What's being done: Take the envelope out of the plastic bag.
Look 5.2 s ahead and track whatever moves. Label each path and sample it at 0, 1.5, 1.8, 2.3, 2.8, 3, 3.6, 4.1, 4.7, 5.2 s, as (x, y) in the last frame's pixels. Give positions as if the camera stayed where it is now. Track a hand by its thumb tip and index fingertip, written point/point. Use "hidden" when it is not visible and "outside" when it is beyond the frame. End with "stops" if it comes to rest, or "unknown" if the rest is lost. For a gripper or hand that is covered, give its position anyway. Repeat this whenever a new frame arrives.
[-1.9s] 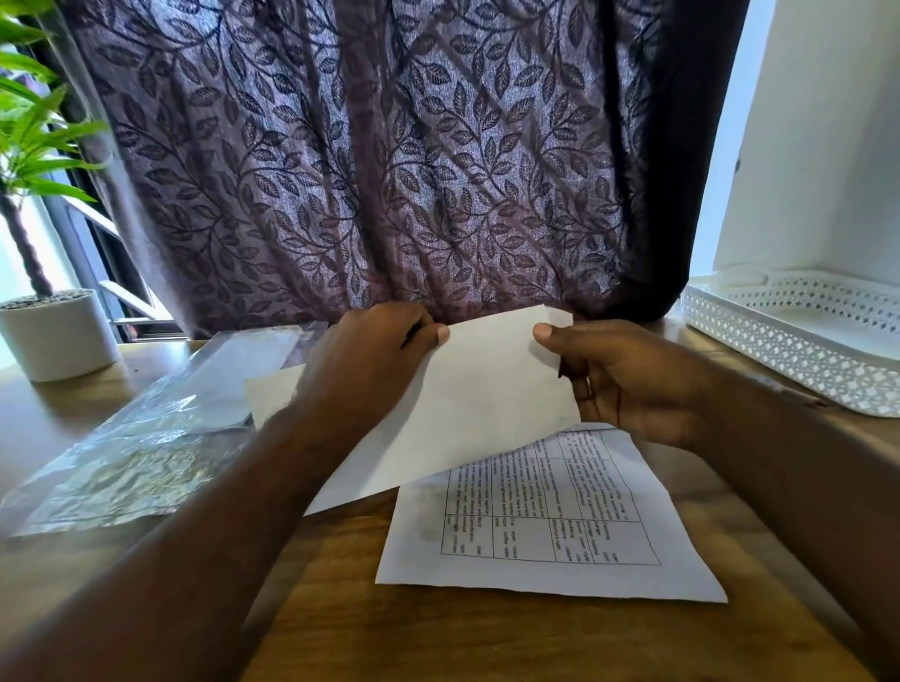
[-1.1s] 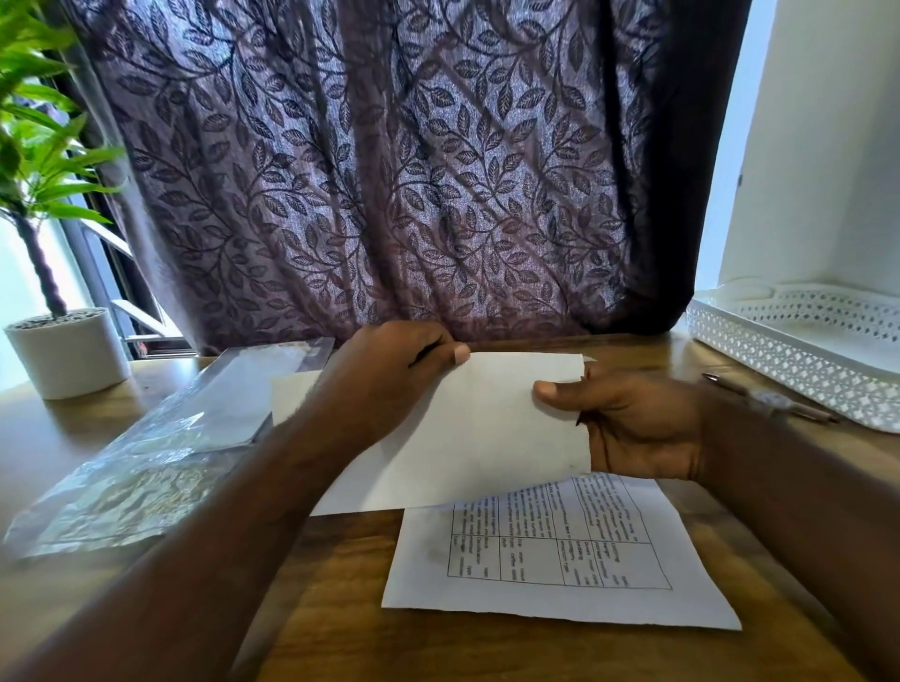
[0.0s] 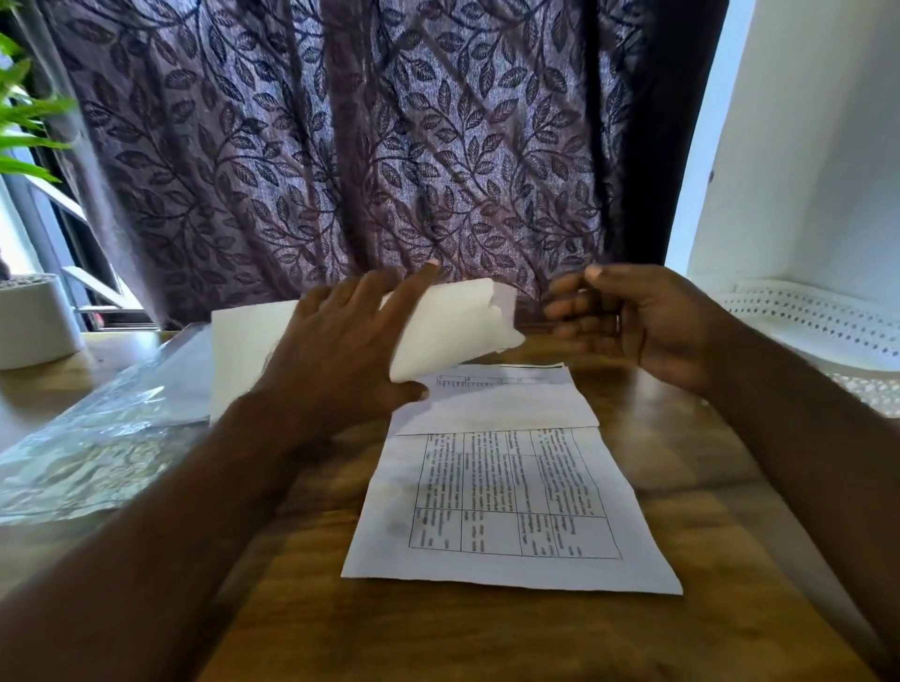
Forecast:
white envelope: (366, 345) (359, 355) (392, 360) (417, 363) (426, 368) (424, 363) (421, 360) (423, 362) (451, 357) (503, 448)
folded white paper: (495, 409) (556, 292) (552, 316) hidden hidden hidden hidden hidden hidden hidden
left hand: (428, 399)/(424, 266) (441, 406)/(400, 274) (471, 420)/(442, 280) (488, 420)/(474, 290) (496, 416)/(491, 301) (492, 407)/(481, 292) (491, 420)/(463, 282) (499, 448)/(463, 293) (399, 300)/(401, 301) (488, 366)/(501, 358)
right hand: (583, 277)/(553, 293) (636, 271)/(620, 273) (561, 310)/(570, 310) (550, 344)/(528, 345) (554, 347)/(512, 335) (557, 343)/(522, 341) (563, 324)/(555, 298) (519, 357)/(511, 332) (560, 315)/(558, 298) (550, 328)/(554, 311)

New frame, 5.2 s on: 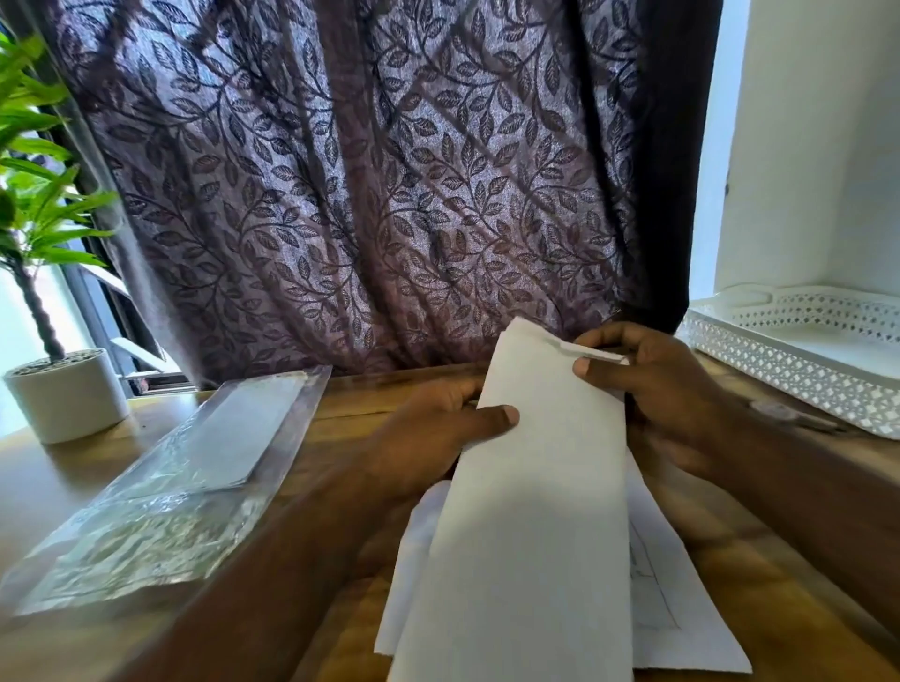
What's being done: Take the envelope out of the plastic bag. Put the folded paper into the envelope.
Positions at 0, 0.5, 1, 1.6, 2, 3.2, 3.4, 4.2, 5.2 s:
white envelope: (534, 499) (511, 547) (506, 556) (525, 564) (511, 561) (485, 399) (604, 437) (517, 464) (528, 497)
left hand: (510, 415)/(524, 404) (490, 406)/(492, 404) (483, 419)/(482, 412) (504, 428)/(503, 433) (485, 413)/(481, 423) unknown
right hand: (572, 367)/(574, 349) (532, 392)/(520, 402) (527, 422)/(518, 418) (513, 441)/(515, 440) (539, 434)/(534, 443) (548, 359)/(529, 359) (580, 346)/(570, 350) (642, 436)/(620, 419) (774, 363)/(769, 376)

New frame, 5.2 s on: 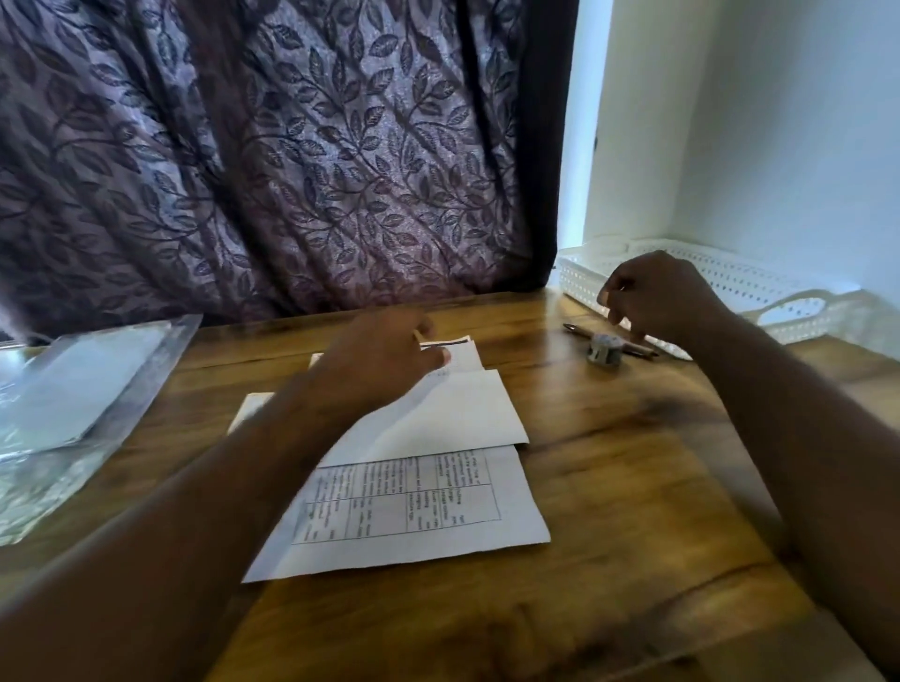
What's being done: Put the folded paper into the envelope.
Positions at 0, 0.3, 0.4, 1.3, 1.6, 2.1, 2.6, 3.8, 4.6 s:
small tape roll: (606, 350) (607, 351) (606, 351) (500, 321) (496, 330) (499, 340) (497, 334) (499, 336) (601, 353)
small stamp-like piece of tape: hidden hidden hidden hidden hidden hidden hidden (455, 309) (537, 373)
left hand: (448, 349)/(433, 334) (487, 367)/(478, 356) (479, 368)/(475, 358) (494, 343)/(486, 307) (489, 345)/(484, 324) (482, 338)/(479, 334) (473, 323)/(471, 321) (443, 302)/(452, 308) (531, 376)/(508, 357)
right hand: (611, 299)/(605, 310) (612, 353)/(601, 336) (614, 364)/(605, 346) (515, 339)/(508, 328) (511, 339)/(506, 339) (512, 347)/(505, 344) (514, 344)/(504, 337) (515, 353)/(512, 340) (586, 324)/(607, 308)

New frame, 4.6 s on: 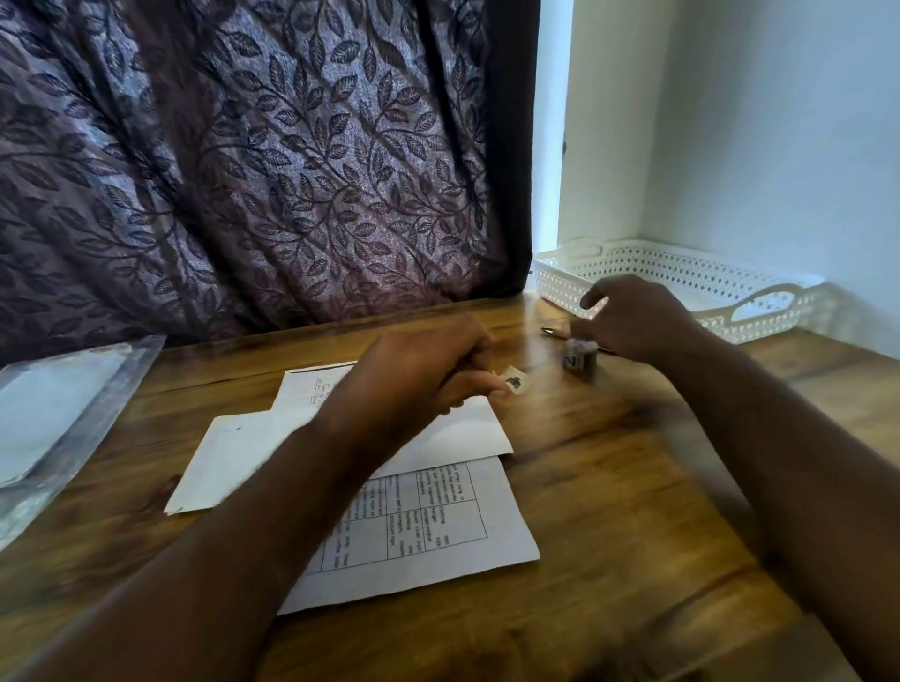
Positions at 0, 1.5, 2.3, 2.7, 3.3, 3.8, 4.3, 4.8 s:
small stamp-like piece of tape: (515, 380) (463, 380) (462, 384) (462, 385) (463, 386) stops
left hand: (508, 383)/(485, 365) (436, 404)/(424, 360) (451, 394)/(454, 341) (451, 393)/(457, 348) (450, 394)/(460, 354) (451, 396)/(455, 376) (452, 397)/(446, 381) (452, 411)/(456, 398)
right hand: (563, 326)/(583, 310) (464, 369)/(482, 386) (464, 383)/(482, 392) (458, 383)/(479, 394) (462, 390)/(485, 390) (453, 381)/(481, 386) (468, 379)/(485, 387) (458, 379)/(485, 385)

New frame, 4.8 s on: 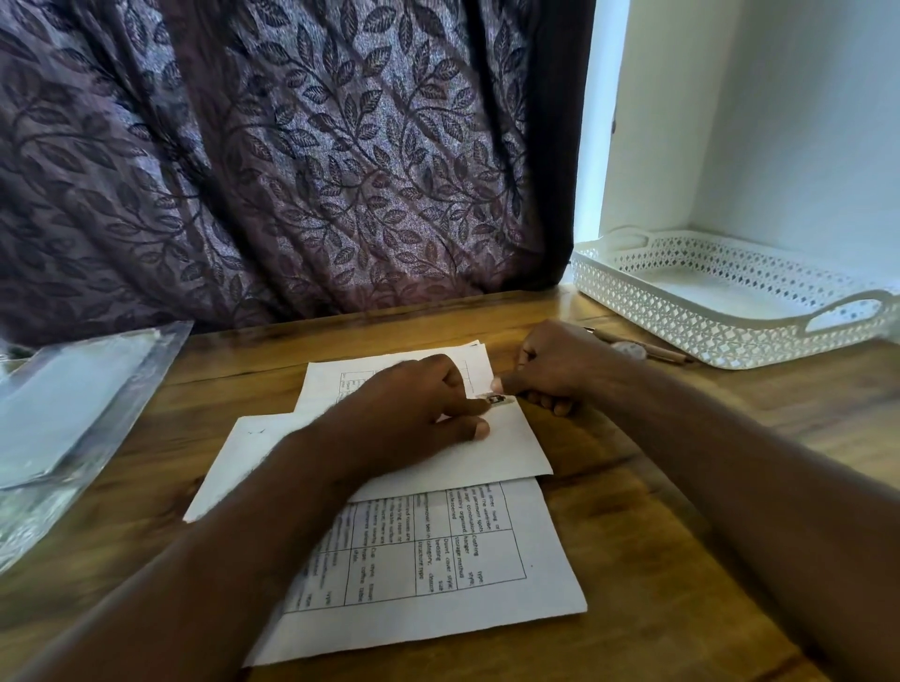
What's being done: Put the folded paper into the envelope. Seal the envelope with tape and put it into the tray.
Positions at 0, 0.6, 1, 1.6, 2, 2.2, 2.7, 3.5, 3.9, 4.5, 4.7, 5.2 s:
white envelope: (374, 451) (373, 448) (374, 445) (376, 437) (440, 355) (438, 353) (434, 339) (828, 241) (742, 269) (741, 281) (741, 281) hidden
small stamp-like piece of tape: (496, 399) (499, 402) (495, 402) (493, 385) (539, 325) (542, 320) (541, 313) outside (786, 270) hidden hidden hidden
left hand: (486, 422)/(488, 405) (484, 430)/(492, 398) (482, 431)/(466, 376) (481, 418)/(459, 349) (310, 325)/(301, 327) (304, 335)/(321, 339) (296, 320)/(303, 333) (720, 338)/(721, 352) (722, 370)/(734, 355) (709, 354)/(709, 317) (703, 327)/(702, 284) (388, 376)/(386, 362)
right hand: (491, 383)/(520, 391) (500, 398)/(515, 391) (517, 399)/(514, 394) (497, 383)/(507, 385) (547, 323)/(548, 330) (550, 317)/(551, 323) (551, 318)/(546, 323) outside (806, 269)/(799, 262) (809, 248)/(791, 257) (769, 244)/(752, 241) (475, 395)/(488, 362)

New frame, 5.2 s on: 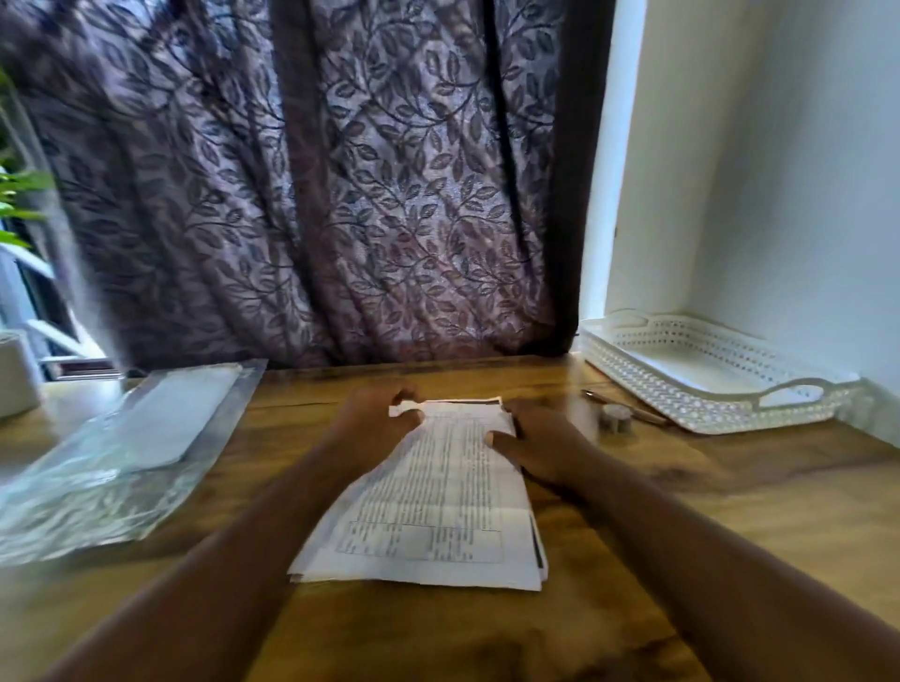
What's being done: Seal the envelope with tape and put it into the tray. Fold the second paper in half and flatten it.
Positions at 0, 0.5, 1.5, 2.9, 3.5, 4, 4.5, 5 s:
paper sheet with printed table: (439, 485) (430, 478) (430, 471) (415, 480) (419, 487) (430, 494) (394, 486) (359, 497)
left hand: (424, 412)/(423, 402) (397, 451)/(386, 402) (391, 444)/(386, 412) (330, 388)/(340, 382) (364, 400)/(367, 401) (388, 398)/(390, 400) (355, 392)/(351, 397) (408, 393)/(410, 397)
right hand: (488, 434)/(500, 411) (466, 411)/(485, 401) (489, 389)/(499, 394) (492, 377)/(474, 388) (466, 396)/(460, 386) (407, 402)/(413, 410) (471, 399)/(468, 408) (429, 396)/(429, 400)

